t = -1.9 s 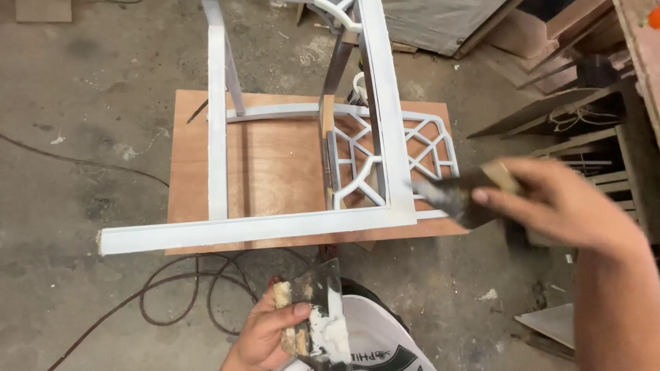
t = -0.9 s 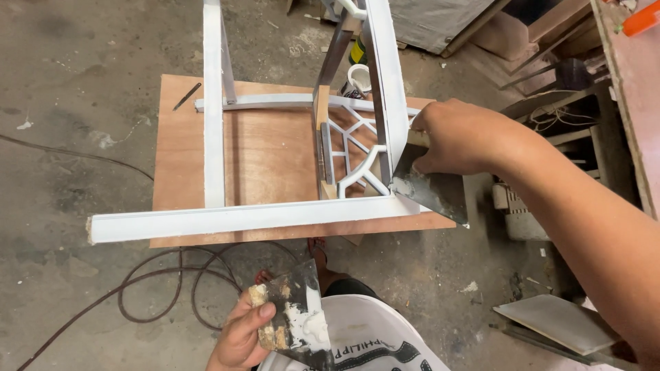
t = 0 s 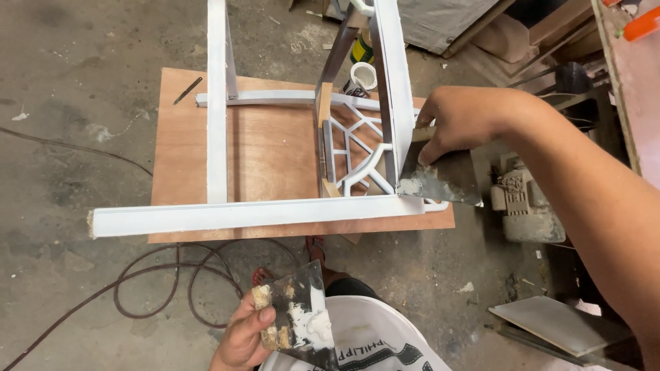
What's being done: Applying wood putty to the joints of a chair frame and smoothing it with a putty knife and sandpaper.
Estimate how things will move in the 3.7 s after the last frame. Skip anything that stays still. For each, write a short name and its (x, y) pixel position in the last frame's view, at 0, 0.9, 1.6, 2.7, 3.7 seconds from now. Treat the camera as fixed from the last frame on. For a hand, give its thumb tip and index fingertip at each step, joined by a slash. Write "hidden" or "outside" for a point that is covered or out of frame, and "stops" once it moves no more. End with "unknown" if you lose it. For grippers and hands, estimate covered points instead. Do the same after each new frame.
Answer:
wide metal scraper with a blob of white putty: (295, 317) (248, 296) (392, 320) outside outside
dark putty knife with wooden grip: (438, 175) (497, 321) (472, 312) outside outside
left hand: (271, 309)/(277, 282) (221, 290)/(232, 264) (377, 324)/(383, 306) outside outside
right hand: (421, 165)/(434, 153) (495, 331)/(505, 336) (478, 322)/(463, 301) outside outside

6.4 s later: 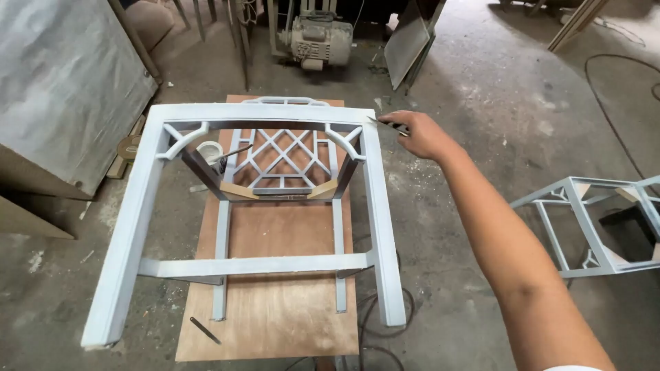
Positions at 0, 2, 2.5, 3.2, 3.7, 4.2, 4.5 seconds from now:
dark putty knife with wooden grip: (391, 125) (404, 168) (399, 165) (404, 191) (419, 189) (400, 205) (403, 239)
right hand: (402, 138)/(382, 118) (423, 186)/(397, 169) (418, 172)/(391, 168) (428, 201)/(383, 181) (439, 192)/(399, 179) (436, 208)/(388, 202) (444, 250)/(392, 236)

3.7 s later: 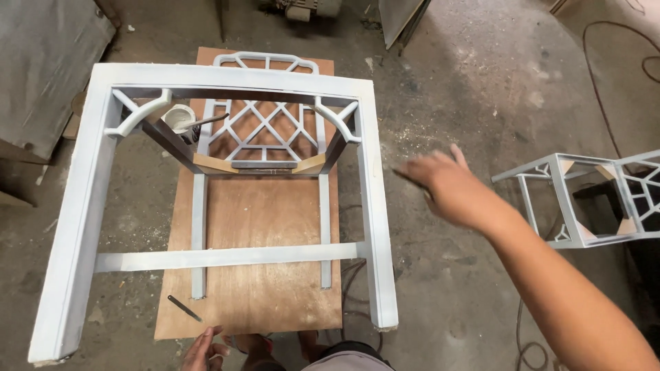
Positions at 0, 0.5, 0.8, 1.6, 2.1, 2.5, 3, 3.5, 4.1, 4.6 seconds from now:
wide metal scraper with a blob of white putty: hidden hidden (216, 368) outside outside (236, 370) outside (244, 368) (248, 368) (256, 370)
dark putty knife with wooden grip: (412, 180) (391, 198) (392, 235) (419, 247) (407, 249) (426, 292) (418, 290) (434, 280) (429, 329) (438, 324)
left hand: (208, 325)/(223, 328) (212, 323)/(229, 327) (216, 319)/(230, 321) (222, 322)/(236, 323) (234, 318)/(247, 321) (242, 311)/(254, 313) (246, 315)/(258, 317) (253, 315)/(263, 317) (257, 313)/(267, 314) (258, 311)/(267, 317)
right hand: (435, 185)/(391, 168) (431, 205)/(378, 193) (435, 250)/(380, 231) (444, 270)/(396, 254) (435, 261)/(382, 249) (439, 329)/(389, 300) (432, 317)/(387, 286) (456, 313)/(401, 281) (428, 368)/(392, 338) (460, 353)/(429, 320)

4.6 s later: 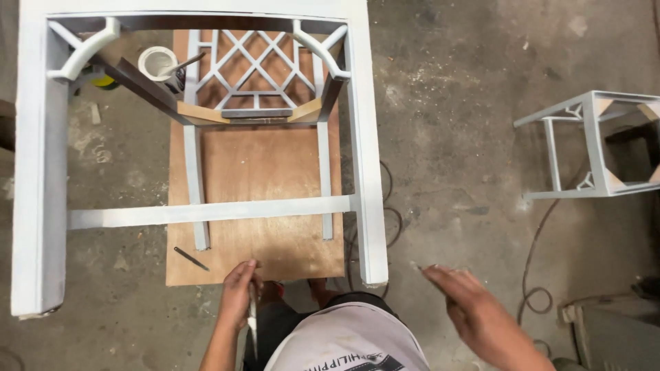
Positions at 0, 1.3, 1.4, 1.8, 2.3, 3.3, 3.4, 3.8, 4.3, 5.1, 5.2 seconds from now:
wide metal scraper with a blob of white putty: (253, 314) (246, 326) (238, 330) (233, 331) (239, 332) (305, 231) (320, 217) (345, 219) (344, 211) (216, 257) (212, 267)
dark putty knife with wooden grip: (433, 274) outside outside outside (377, 123) (478, 199) (461, 214) (421, 216) (459, 192) (376, 34) (377, 36)
left hand: (253, 261)/(263, 266) (244, 272)/(242, 252) (232, 277)/(230, 260) (228, 277)/(227, 259) (233, 276)/(231, 258) (291, 233)/(291, 218) (302, 210)/(308, 194) (330, 216)/(332, 187) (331, 207)/(339, 190) (211, 260)/(202, 257) (207, 269)/(198, 266)
right hand: (455, 302)/(424, 270) (393, 12)/(400, 27) (389, 8)/(396, 23) (383, 24)/(390, 33) (396, 142)/(388, 149) (463, 224)/(478, 192) (440, 237)/(447, 193) (431, 225)/(392, 219) (494, 216)/(420, 211) (417, 46)/(372, 30) (414, 50)/(368, 31)

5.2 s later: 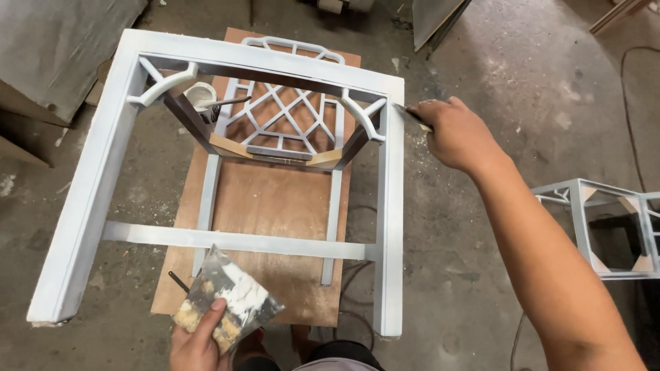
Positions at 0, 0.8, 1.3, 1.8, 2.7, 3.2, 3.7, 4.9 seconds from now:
wide metal scraper with a blob of white putty: (226, 301) (221, 308) (215, 311) (213, 310) (211, 305) (207, 314) (296, 327) (371, 240)
dark putty knife with wooden grip: (415, 115) (396, 108) (391, 103) (401, 109) (418, 119) (490, 214) (486, 257) (456, 266)
left hand: (223, 303)/(211, 298) (213, 355)/(213, 311) (216, 359)/(207, 313) (211, 351)/(206, 313) (213, 343)/(201, 309) (219, 344)/(193, 324) (294, 272)/(311, 273) (403, 195)/(387, 151)
right hand: (446, 132)/(407, 110) (426, 108)/(427, 136) (421, 101)/(418, 115) (396, 122)/(402, 138) (439, 129)/(403, 114) (498, 217)/(514, 207) (490, 264)/(501, 260) (460, 273)/(465, 261)

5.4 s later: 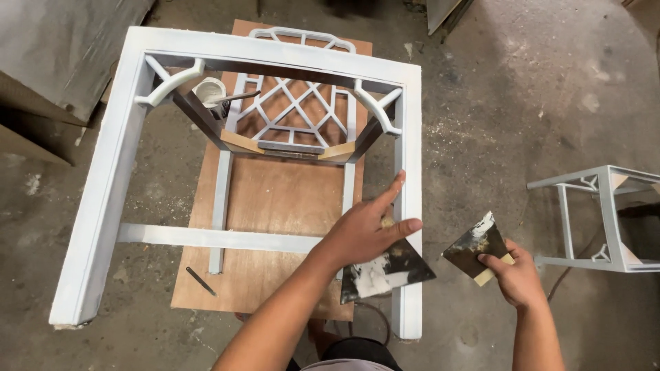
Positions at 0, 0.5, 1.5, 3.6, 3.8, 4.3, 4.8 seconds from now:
wide metal scraper with a blob of white putty: (386, 266) (361, 342) (367, 286) hidden hidden hidden outside
dark putty knife with wooden grip: (478, 249) (468, 250) (475, 266) (170, 122) (166, 130) (168, 132) (171, 162)
left hand: (419, 221)/(404, 169) (406, 305)/(403, 245) (419, 265)/(409, 193) unknown
right hand: (482, 256)/(485, 248) (473, 258)/(477, 255) (480, 276)/(475, 252) (177, 143)/(166, 110) (175, 146)/(154, 110) (176, 151)/(150, 117) (181, 187)/(153, 160)

